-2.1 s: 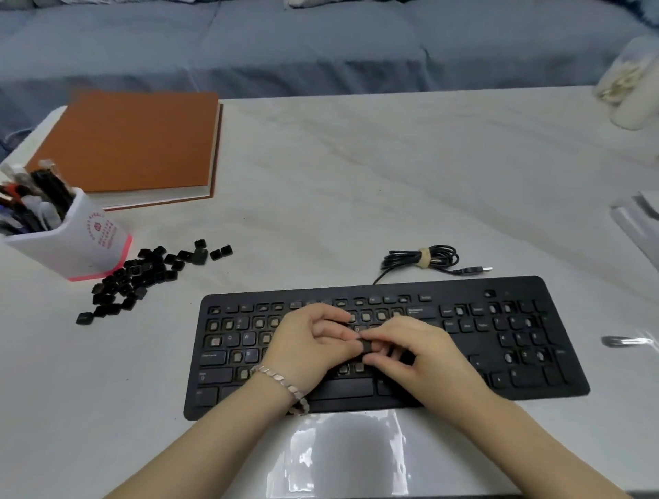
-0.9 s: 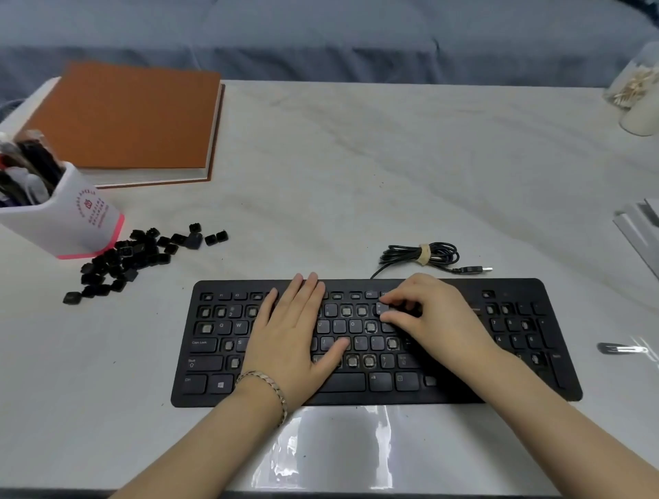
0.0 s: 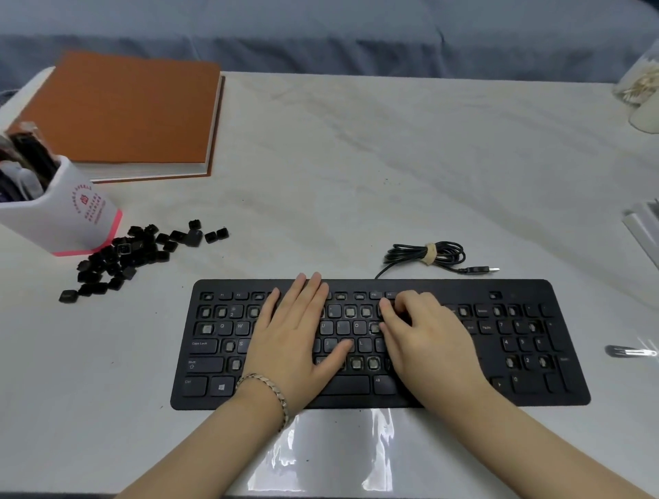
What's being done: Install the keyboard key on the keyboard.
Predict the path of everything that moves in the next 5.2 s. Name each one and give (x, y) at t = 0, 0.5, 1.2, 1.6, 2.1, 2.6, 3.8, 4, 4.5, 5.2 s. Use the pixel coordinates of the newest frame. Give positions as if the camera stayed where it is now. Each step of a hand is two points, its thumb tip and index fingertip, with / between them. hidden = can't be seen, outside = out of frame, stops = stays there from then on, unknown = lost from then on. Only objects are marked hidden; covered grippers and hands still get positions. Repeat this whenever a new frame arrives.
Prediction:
black keycap with word label: (68, 296) (68, 296) (54, 316) outside outside (180, 324) (333, 339) (327, 345) (392, 352) (470, 349)
small black keycap: (100, 288) (100, 288) (100, 288) (117, 294) (115, 273) (244, 300) (377, 355) (382, 347) (424, 348) (523, 360)
small black keycap: (115, 283) (115, 283) hidden hidden (135, 286) (263, 321) hidden hidden hidden hidden
left hand: (350, 336)/(327, 287) (272, 309)/(276, 281) (91, 316)/(75, 301) (42, 326)/(0, 304) (66, 328)/(11, 300) (216, 331)/(196, 299) (341, 343)/(350, 328) (335, 347)/(347, 335) (415, 353)/(436, 331) (455, 349)/(487, 349)
right hand: (390, 329)/(390, 308) (336, 298)/(334, 298) (119, 293)/(111, 278) (122, 289)/(115, 287) (125, 279)/(109, 272) (246, 305)/(236, 296) (357, 361)/(357, 341) (367, 354)/(367, 345) (419, 333)/(405, 342) (511, 366)/(519, 354)

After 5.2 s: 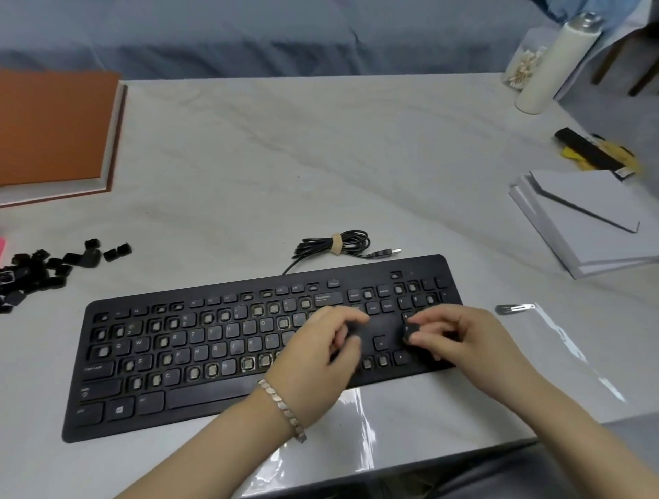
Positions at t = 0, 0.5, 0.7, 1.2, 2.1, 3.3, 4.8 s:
black keycap with word label: (352, 329) (335, 329) (328, 329) (311, 328) (345, 338) (372, 292) (370, 293)
left hand: (352, 331)/(372, 326) (295, 321)/(325, 319) (299, 318)/(325, 298) (335, 338)/(330, 319) (345, 354)/(344, 322) (344, 319)/(361, 294) (348, 319)/(344, 266)
right hand: (406, 338)/(408, 327) (416, 336)/(412, 308) (413, 334)/(410, 316) (415, 338)/(419, 323) (347, 349)/(338, 333) (369, 295)/(364, 284) (406, 310)/(412, 288)

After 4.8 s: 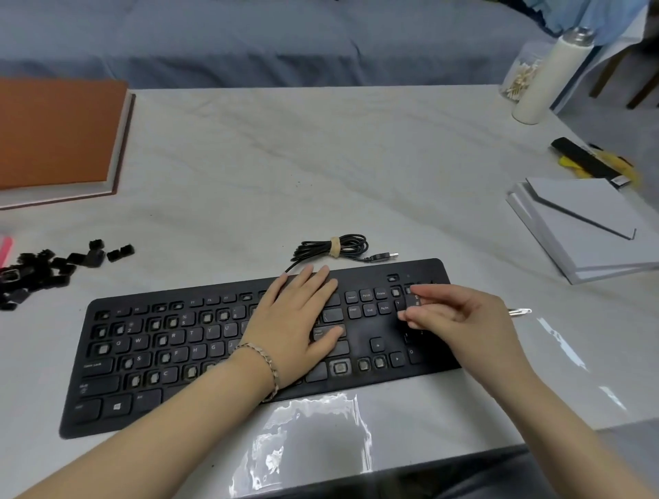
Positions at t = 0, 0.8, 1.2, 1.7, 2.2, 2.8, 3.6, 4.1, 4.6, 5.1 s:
small black keycap: (413, 301) (393, 304) (404, 314) (278, 311) (163, 319) (164, 322) (152, 322) (133, 326) stops
small black keycap: outside outside outside outside outside outside outside outside (11, 325) (12, 329)
left hand: (343, 321)/(341, 268) (341, 328)/(335, 285) (343, 323)/(337, 282) (174, 332)/(165, 287) (143, 348)/(111, 295) (134, 345)/(120, 303) (133, 345)/(121, 305) outside (0, 321)/(8, 313) (1, 333)/(8, 322)
right hand: (400, 311)/(407, 289) (385, 321)/(381, 292) (389, 321)/(386, 309) (262, 322)/(252, 297) (143, 325)/(144, 308) (143, 329)/(145, 313) (148, 334)/(158, 316) (176, 337)/(179, 287) (169, 334)/(184, 293) (165, 334)/(182, 293)

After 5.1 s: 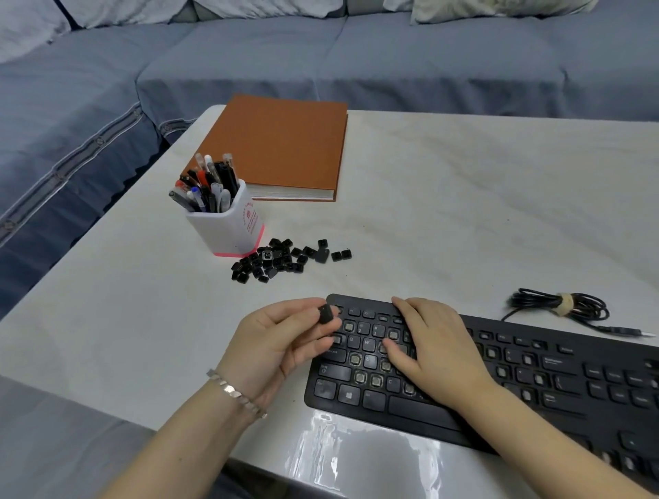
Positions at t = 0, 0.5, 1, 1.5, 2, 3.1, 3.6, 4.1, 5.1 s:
small black keycap: (325, 314) (391, 341) (439, 346) (427, 338) (425, 340) (426, 340) (426, 340) (426, 340) hidden
wide black keycap: (321, 255) (321, 255) (321, 255) (321, 255) (321, 255) (323, 260) (362, 296) (375, 327) (554, 399)
left hand: (322, 316)/(332, 310) (398, 342)/(395, 339) (399, 338)/(406, 339) (389, 355)/(392, 323) (414, 363)/(421, 337) (332, 261)/(333, 259) (373, 312)/(372, 278) (378, 330)/(392, 317) (540, 399)/(547, 399)
right hand: (388, 343)/(398, 308) (407, 366)/(408, 336) (429, 355)/(431, 340) (418, 334)/(417, 321) (442, 330)/(436, 316) (465, 322)/(456, 317) (466, 324)/(456, 318) (476, 330)/(461, 309) (543, 419)/(547, 390)

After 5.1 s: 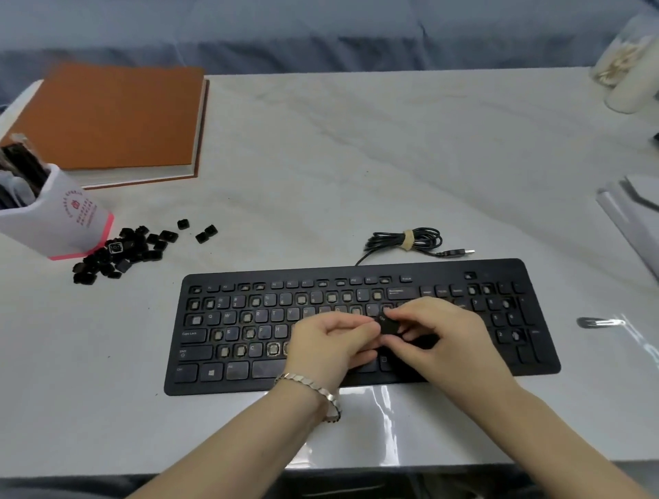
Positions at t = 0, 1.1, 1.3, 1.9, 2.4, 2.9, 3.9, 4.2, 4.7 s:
wide black keycap: (387, 324) (419, 360) (417, 361) (418, 361) (419, 362) hidden hidden hidden hidden
small black keycap: hidden hidden hidden hidden hidden hidden (135, 296) (159, 286) (233, 295)
small black keycap: hidden hidden hidden hidden hidden hidden hidden (151, 298) (224, 304)
left hand: (378, 327)/(378, 325) (382, 368)/(377, 316) (382, 367)/(377, 315) (382, 367)/(377, 316) (377, 360)/(378, 317) (152, 277)/(150, 252) (150, 287)/(152, 284) (156, 280)/(161, 272) (227, 299)/(212, 293)
right hand: (382, 344)/(381, 318) (417, 373)/(408, 351) (415, 375)/(411, 360) (400, 361)/(411, 260) (393, 352)/(400, 258) (282, 278)/(284, 258) (285, 287)/(283, 268) (285, 285)/(282, 266) (228, 318)/(214, 284)

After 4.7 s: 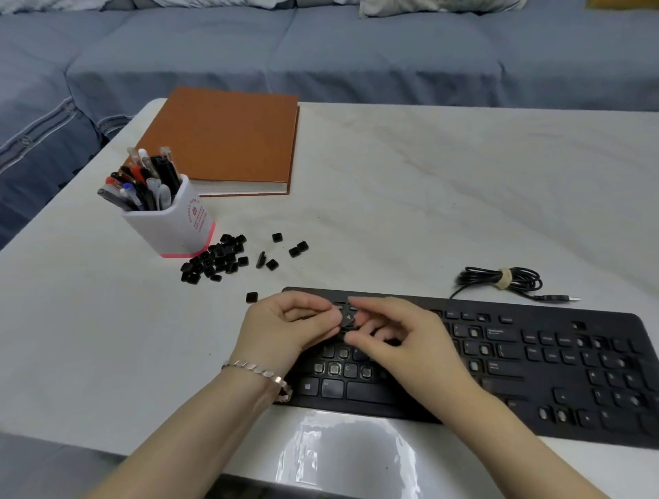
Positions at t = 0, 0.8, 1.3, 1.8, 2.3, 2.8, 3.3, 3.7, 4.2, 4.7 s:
small black keycap: (348, 315) (414, 333) (322, 345) (315, 347) (316, 347) (315, 348) (313, 349) (313, 348) hidden hidden
small black keycap: (341, 323) (279, 337) (248, 344) (257, 349) (259, 348) (259, 349) (259, 349) (251, 341) (356, 372) (365, 374)
left hand: (340, 317)/(335, 311) (275, 318)/(264, 306) (263, 343)/(257, 332) (271, 356)/(256, 332) (273, 356)/(258, 333) (272, 356)/(259, 334) (270, 358)/(262, 337) (254, 347)/(254, 331) (359, 381)/(363, 360) (368, 382)/(369, 367)
right hand: (342, 337)/(341, 303) (397, 341)/(403, 323) (312, 348)/(303, 326) (304, 349)/(300, 334) (303, 348)/(302, 335) (301, 348)/(300, 335) (311, 359)/(317, 348) (391, 317)/(384, 305) (433, 316)/(428, 295) (435, 315)/(429, 296)

